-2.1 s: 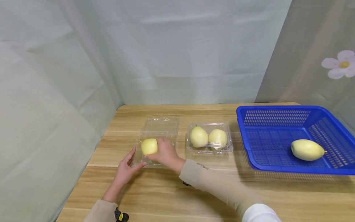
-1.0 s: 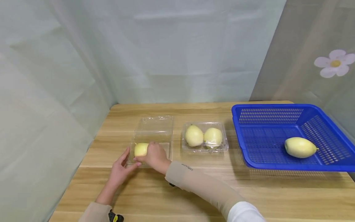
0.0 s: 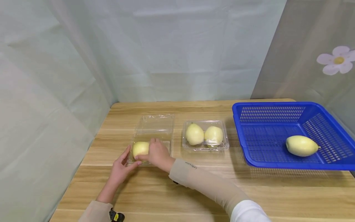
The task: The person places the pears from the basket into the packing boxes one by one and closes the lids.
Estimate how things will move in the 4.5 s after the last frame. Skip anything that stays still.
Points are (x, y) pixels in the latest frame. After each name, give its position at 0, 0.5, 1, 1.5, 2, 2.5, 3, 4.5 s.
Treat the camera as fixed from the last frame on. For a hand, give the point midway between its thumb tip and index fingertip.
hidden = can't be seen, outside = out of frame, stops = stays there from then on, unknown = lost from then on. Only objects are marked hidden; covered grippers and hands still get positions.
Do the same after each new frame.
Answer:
right hand: (137, 152) (137, 151) (141, 145) (149, 139) (164, 132) (177, 131) (190, 129) (242, 113)

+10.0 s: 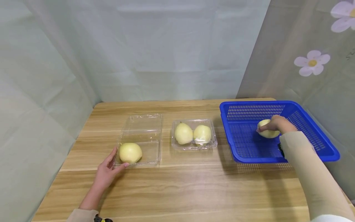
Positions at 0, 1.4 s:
pale yellow pear: (268, 129) (257, 112)
right hand: (260, 129) (248, 113)

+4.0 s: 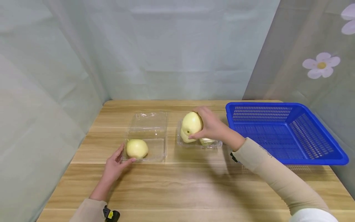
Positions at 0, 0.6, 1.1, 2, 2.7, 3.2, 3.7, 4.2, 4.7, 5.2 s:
pale yellow pear: (192, 125) (180, 132) (173, 136) (160, 140) (155, 146) stops
right hand: (185, 125) (173, 133) (165, 137) (153, 141) (147, 147) (146, 148) (147, 148) (147, 148) (147, 147) (147, 138)

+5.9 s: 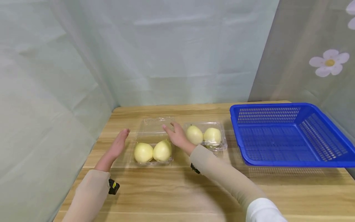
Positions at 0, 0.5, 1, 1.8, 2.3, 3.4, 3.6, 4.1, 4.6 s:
clear plastic clamshell box: (154, 141) (154, 141) (153, 141) (151, 140) (151, 138) (150, 140) (149, 142) (148, 145) (148, 148)
right hand: (161, 124) (166, 120) (167, 121) (166, 120) (166, 115) (165, 116) (164, 120) (165, 124) (165, 131)

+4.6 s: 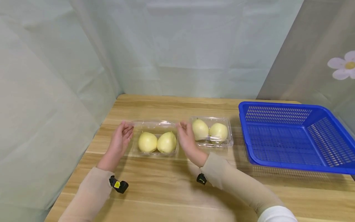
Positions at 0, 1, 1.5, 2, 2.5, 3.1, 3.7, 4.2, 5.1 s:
left hand: (121, 122) (124, 135) (124, 141) (126, 145) (129, 149) stops
right hand: (173, 123) (171, 138) (171, 142) (170, 146) (167, 151) (166, 153) stops

